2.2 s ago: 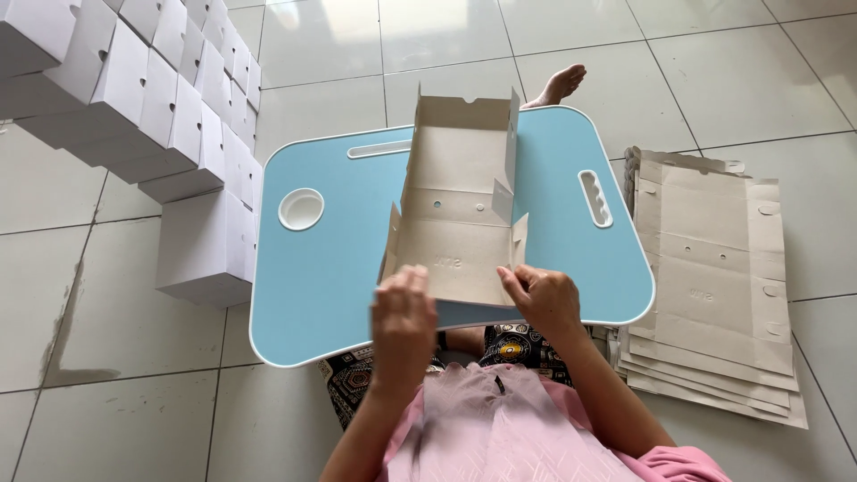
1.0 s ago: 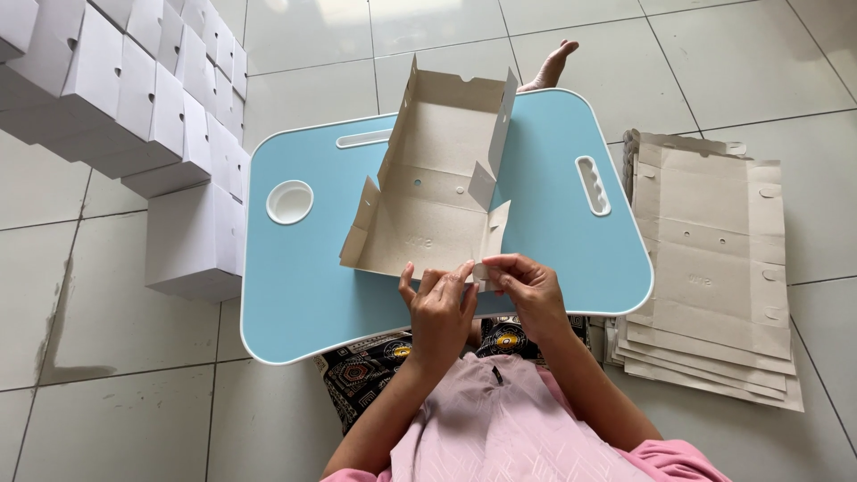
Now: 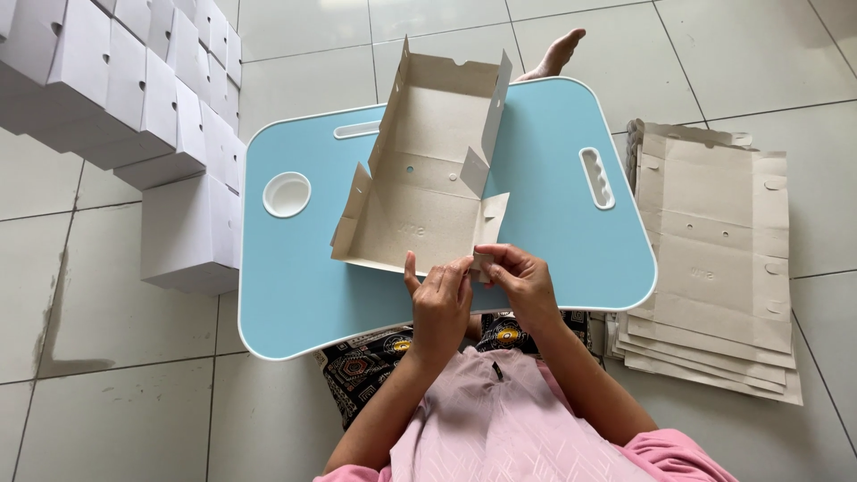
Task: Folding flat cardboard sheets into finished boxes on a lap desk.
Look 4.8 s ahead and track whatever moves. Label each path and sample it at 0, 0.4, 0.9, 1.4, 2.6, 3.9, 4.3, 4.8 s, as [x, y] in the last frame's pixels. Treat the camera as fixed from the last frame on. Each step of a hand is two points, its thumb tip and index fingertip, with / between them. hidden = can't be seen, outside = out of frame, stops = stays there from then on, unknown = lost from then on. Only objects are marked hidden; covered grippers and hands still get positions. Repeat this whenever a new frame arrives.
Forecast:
white and brown folding cardboard box: [428, 174] [427, 177] [454, 173] [465, 172] [469, 166] [467, 174] [459, 174] [441, 173]
left hand: [466, 273]/[472, 259] [475, 275]/[484, 256] [408, 237]/[415, 213] [444, 250]/[448, 230] [479, 264]/[467, 246] [466, 265]/[438, 235] [449, 257]/[436, 247] [399, 176]/[396, 164]
right hand: [481, 263]/[478, 248] [482, 258]/[482, 236] [537, 231]/[535, 230] [570, 205]/[563, 193] [507, 265]/[495, 249] [486, 276]/[475, 260] [461, 285]/[451, 270] [525, 168]/[538, 187]

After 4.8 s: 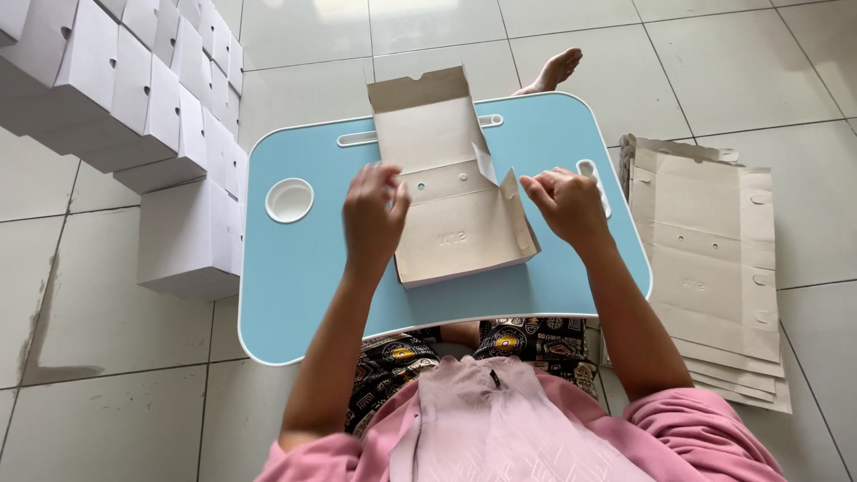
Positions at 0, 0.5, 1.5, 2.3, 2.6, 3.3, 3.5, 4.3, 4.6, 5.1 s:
white and brown folding cardboard box: [443, 182] [425, 170] [420, 155] [451, 160] [458, 161] [457, 151] [458, 151] [454, 150] [447, 151] [437, 156]
left hand: [401, 184]/[400, 172] [460, 140]/[466, 146] [465, 168]/[472, 156] [373, 156]/[360, 126] [395, 171]/[380, 144] [390, 174]/[389, 156] [393, 174]/[390, 155] [390, 161]/[382, 168] [394, 158]/[389, 172] [357, 147]/[354, 147]
right hand: [524, 179]/[536, 199] [487, 157]/[487, 173] [486, 142]/[487, 152] [505, 140]/[507, 132] [512, 139]/[516, 129] [427, 165]/[418, 152] [423, 168]/[412, 155] [418, 175]/[405, 164] [402, 190]/[392, 181] [529, 126]/[515, 121]

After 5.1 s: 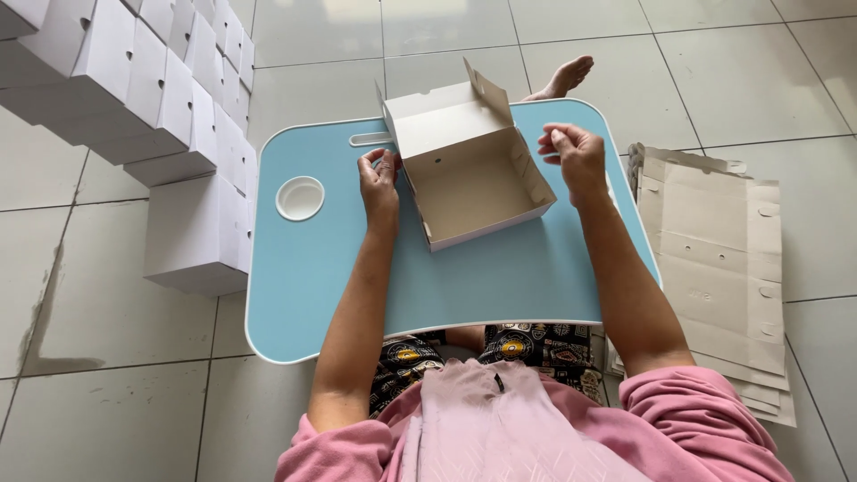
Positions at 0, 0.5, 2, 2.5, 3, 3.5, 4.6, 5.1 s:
white and brown folding cardboard box: [465, 161] [459, 175] [469, 183] [448, 179] [445, 192] [457, 202] [453, 189] [448, 167]
left hand: [387, 151]/[383, 151] [372, 153]/[387, 144] [391, 158]/[378, 143] [467, 199]/[481, 193] [501, 262]/[506, 248] [505, 295]/[527, 287] [535, 152]/[526, 135] [498, 144]/[510, 129]
right hand: [559, 133]/[545, 128] [523, 136]/[501, 139] [501, 165]/[540, 139] [490, 170]/[537, 140] [489, 167]/[535, 113] [563, 122]/[538, 125] [481, 180]/[513, 153] [518, 161]/[520, 141]

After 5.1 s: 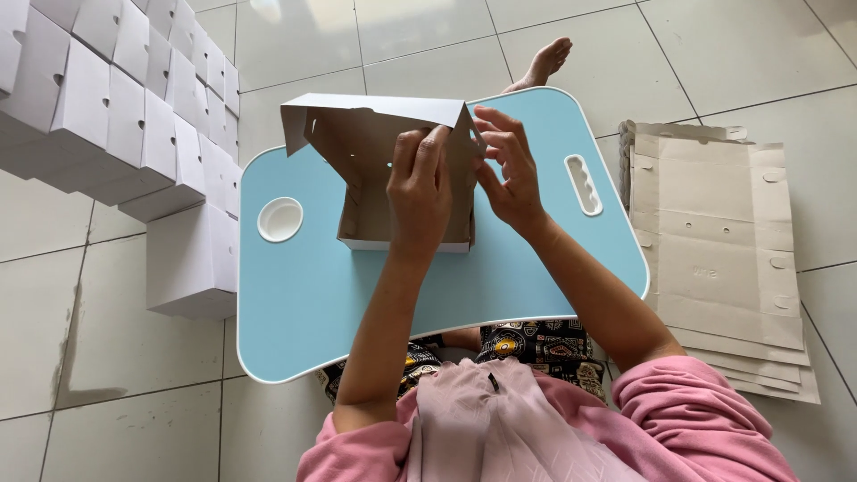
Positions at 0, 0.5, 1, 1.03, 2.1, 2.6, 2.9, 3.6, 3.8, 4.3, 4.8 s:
white and brown folding cardboard box: [395, 174] [398, 168] [396, 174] [396, 174] [456, 168] [454, 179] [438, 169] [440, 157] stops
left hand: [441, 145]/[449, 129] [455, 152]/[455, 136] [456, 156]/[459, 147] [457, 156]/[460, 147] [403, 169]/[370, 132] [428, 185]/[368, 146] [424, 181]/[368, 153] [379, 176]/[374, 175] [373, 175]/[369, 171] [378, 176]/[370, 165] [395, 180]/[358, 176]
right hand: [469, 158]/[468, 138] [479, 144]/[471, 143] [474, 150]/[478, 153] [473, 151]/[479, 154] [516, 111]/[525, 114] [386, 221]/[402, 179] [390, 170]/[413, 165] [383, 167]/[380, 172] [392, 175]/[382, 176] [395, 184]/[391, 173] [391, 184]/[380, 165]

